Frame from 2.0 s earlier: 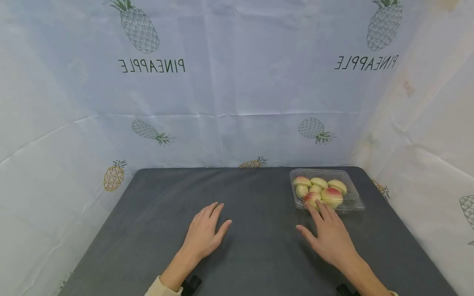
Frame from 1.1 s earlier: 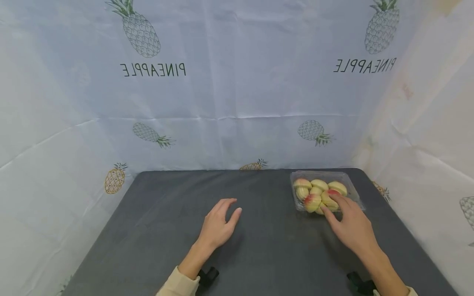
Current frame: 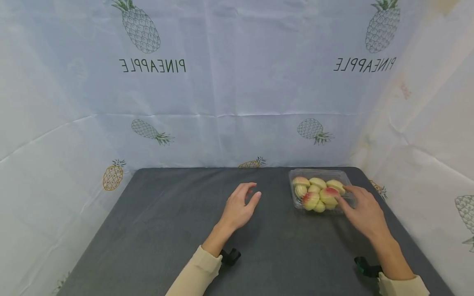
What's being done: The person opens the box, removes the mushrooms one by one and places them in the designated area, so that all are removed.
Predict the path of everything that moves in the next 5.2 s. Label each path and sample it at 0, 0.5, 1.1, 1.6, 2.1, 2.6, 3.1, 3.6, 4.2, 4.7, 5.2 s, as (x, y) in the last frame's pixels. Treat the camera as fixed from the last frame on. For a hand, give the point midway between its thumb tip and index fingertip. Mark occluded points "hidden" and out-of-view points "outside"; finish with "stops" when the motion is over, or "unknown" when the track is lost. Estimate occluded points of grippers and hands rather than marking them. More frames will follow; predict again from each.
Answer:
clear plastic clamshell box: (324, 190) (324, 190) (324, 190) (324, 190) (322, 191) (322, 191) (319, 191) (313, 192) (303, 193) (294, 195) (285, 195)
yellow toy mushroom with red-tipped cap: (330, 198) (330, 198) (330, 198) (330, 198) (330, 198) (330, 198) (327, 198) (320, 200) (311, 200) (302, 202) (293, 204)
left hand: (259, 191) (270, 189) (278, 188) (285, 190) (294, 189) (301, 191) (300, 193) (293, 193) (284, 194) (274, 196) (264, 198)

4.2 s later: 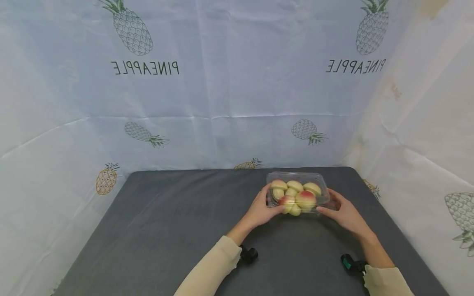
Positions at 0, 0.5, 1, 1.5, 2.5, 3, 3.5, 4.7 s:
clear plastic clamshell box: (298, 193) (289, 195) (280, 196) (270, 197) (257, 198) (251, 198) stops
yellow toy mushroom with red-tipped cap: (306, 201) (297, 203) (288, 204) (278, 205) (264, 207) (259, 206) stops
left hand: (279, 195) (269, 198) (259, 199) (249, 201) (235, 203) (229, 202) stops
right hand: (325, 199) (316, 201) (306, 202) (295, 203) (281, 204) (275, 203) (276, 204) (281, 206)

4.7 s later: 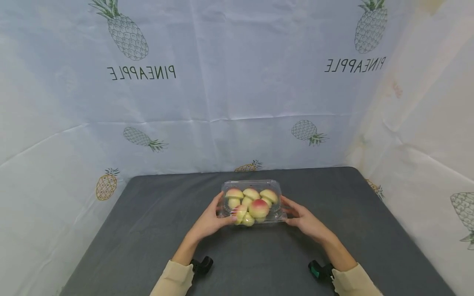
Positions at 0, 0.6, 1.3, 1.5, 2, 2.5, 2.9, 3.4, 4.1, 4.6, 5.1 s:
left hand: (229, 205) (229, 206) (228, 205) (228, 205) (227, 205) (226, 203) (224, 205) (223, 209) (227, 213) stops
right hand: (283, 209) (281, 209) (281, 208) (281, 208) (280, 206) (279, 206) (280, 205) (280, 202) (280, 195) (280, 187) (281, 180)

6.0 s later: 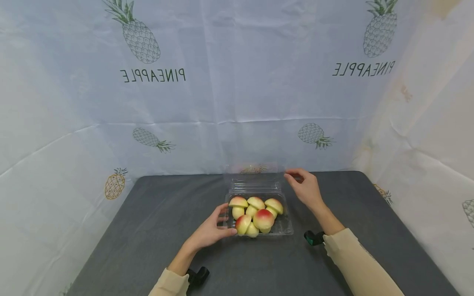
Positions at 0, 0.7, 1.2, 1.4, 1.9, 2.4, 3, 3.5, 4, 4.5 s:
right hand: (286, 175) (283, 179) (282, 186) (282, 187) (282, 189) (283, 191) (285, 194) (285, 194) (281, 203) (276, 213)

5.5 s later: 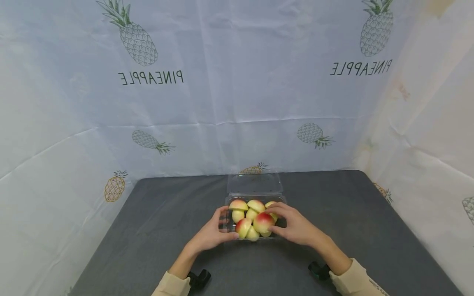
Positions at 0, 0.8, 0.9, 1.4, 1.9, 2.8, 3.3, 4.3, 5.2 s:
yellow toy mushroom with red-tipped cap: (264, 224) (263, 224) (262, 224) (265, 223) (269, 221) (279, 211) (286, 207) (296, 200) (297, 201)
right hand: (266, 224) (262, 227) (262, 227) (263, 225) (268, 220) (281, 210) (288, 206) (299, 197) (299, 196)

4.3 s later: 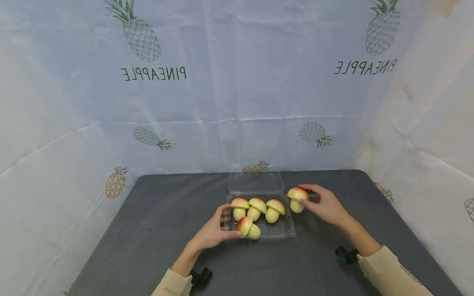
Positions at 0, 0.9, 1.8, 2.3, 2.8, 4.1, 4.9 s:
right hand: (301, 196) (301, 195) (304, 192) (299, 193) (290, 197) (256, 214) (246, 224)

